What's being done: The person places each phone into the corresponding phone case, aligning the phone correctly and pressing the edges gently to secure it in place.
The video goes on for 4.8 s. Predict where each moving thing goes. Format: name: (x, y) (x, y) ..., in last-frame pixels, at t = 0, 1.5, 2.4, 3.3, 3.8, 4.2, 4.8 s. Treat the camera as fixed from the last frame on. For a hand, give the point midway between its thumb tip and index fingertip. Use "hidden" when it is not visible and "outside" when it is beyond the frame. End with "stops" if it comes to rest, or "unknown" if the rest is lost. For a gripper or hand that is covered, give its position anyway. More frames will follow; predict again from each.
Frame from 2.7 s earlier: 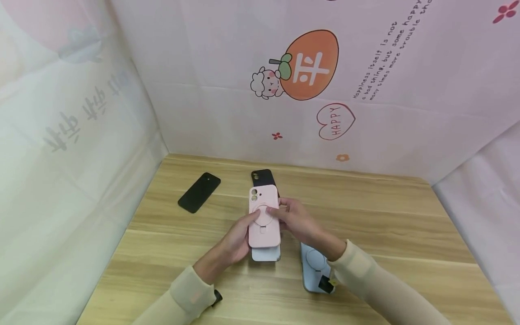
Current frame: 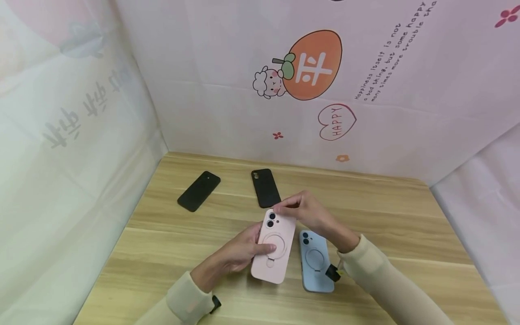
pink phone case with ring: (274, 246) (269, 245) (269, 245) (271, 246) (273, 252) (270, 234) (271, 240)
right hand: (279, 211) (285, 217) (286, 219) (278, 217) (277, 220) (279, 214) (280, 220)

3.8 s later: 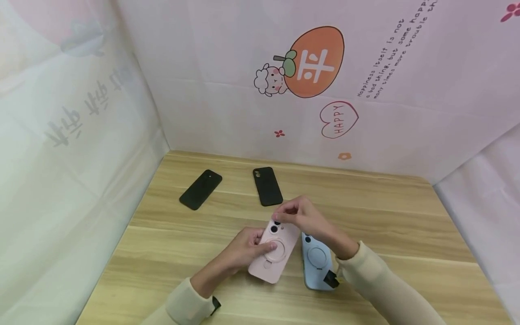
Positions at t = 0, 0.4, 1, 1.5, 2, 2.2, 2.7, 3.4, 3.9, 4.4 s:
pink phone case with ring: (275, 250) (271, 232) (273, 238) (269, 228) (266, 224) (268, 227) (272, 244) (269, 229) (272, 231) (273, 231)
left hand: (282, 242) (277, 226) (277, 231) (271, 221) (268, 218) (269, 221) (270, 227) (263, 215) stops
right hand: (279, 219) (281, 212) (282, 219) (282, 221) (281, 232) (282, 234) (286, 245) (297, 230) (300, 230) (302, 229)

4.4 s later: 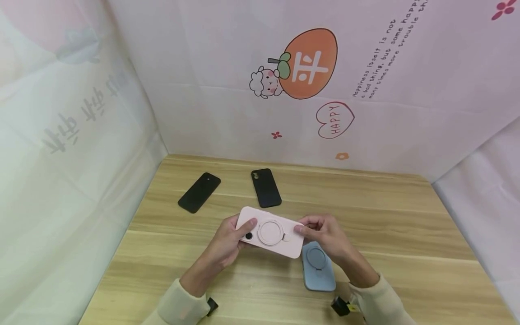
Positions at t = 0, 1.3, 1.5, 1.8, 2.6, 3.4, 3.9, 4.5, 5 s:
pink phone case with ring: (271, 232) (265, 219) (265, 218) (264, 220) (268, 230) (270, 242) (270, 256) (269, 260) (269, 261)
left hand: (262, 217) (259, 211) (259, 211) (258, 210) (264, 219) (267, 233) (270, 246) (265, 255) (264, 254)
right hand: (300, 230) (290, 228) (289, 230) (288, 231) (292, 231) (284, 250) (287, 265) (285, 270) (285, 270)

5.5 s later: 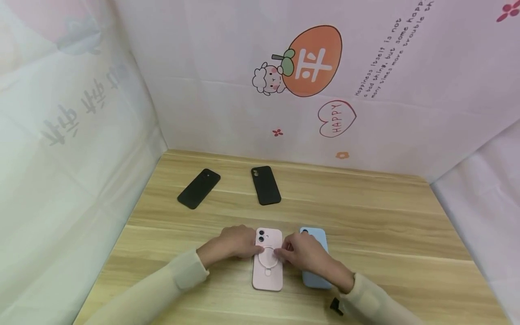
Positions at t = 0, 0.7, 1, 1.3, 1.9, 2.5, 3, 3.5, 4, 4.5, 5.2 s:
black phone case: (266, 185) (266, 185) (266, 185) (264, 185) (264, 184) (261, 188) (260, 189) (262, 192) (271, 194) (280, 198) (282, 203)
dark gray phone: (199, 189) (199, 189) (202, 183) (202, 183) (204, 183) (207, 183) (206, 189) (208, 189) (216, 193) (230, 203) (251, 221)
left hand: (261, 251) (224, 193) (204, 188) (202, 185) (206, 191) (207, 186) (210, 188) (217, 182) (223, 184) (237, 194) (259, 209)
right hand: (284, 255) (288, 197) (284, 190) (275, 190) (269, 189) (269, 192) (268, 193) (267, 194) (276, 195) (282, 195) (284, 198)

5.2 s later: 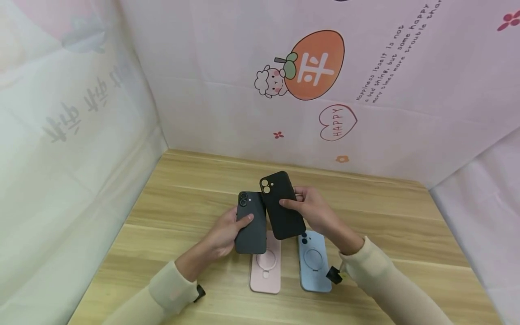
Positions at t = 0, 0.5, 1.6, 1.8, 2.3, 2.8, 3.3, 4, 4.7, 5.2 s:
black phone case: (282, 205) (279, 208) (261, 221) (261, 224) (267, 235) (267, 237) (268, 238) (262, 231) stops
dark gray phone: (251, 223) (257, 228) (261, 255) (260, 258) hidden hidden hidden hidden hidden hidden
left hand: (259, 211) (266, 210) (268, 212) (269, 215) (277, 225) (278, 227) (279, 227) (271, 219) stops
right hand: (284, 200) (282, 200) (281, 201) (284, 194) (271, 193) (269, 201) (270, 203) (278, 203) stops

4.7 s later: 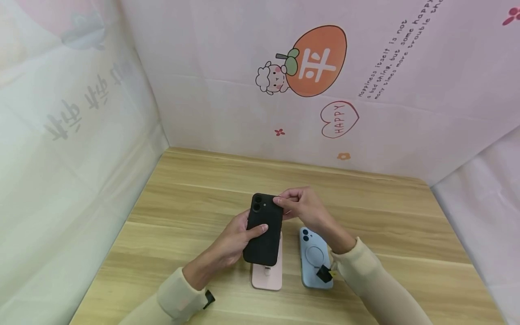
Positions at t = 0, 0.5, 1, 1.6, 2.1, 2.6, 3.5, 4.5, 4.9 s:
black phone case: (264, 229) (267, 227) (267, 227) (266, 223) (265, 216) (266, 219) (265, 226) (261, 222) (262, 223)
left hand: (274, 218) (273, 217) (270, 219) (268, 216) (265, 212) (264, 212) (262, 217) (258, 213) (258, 213)
right hand: (280, 202) (282, 200) (283, 205) (281, 216) (279, 216) (281, 222) (285, 224) (291, 213) (292, 214)

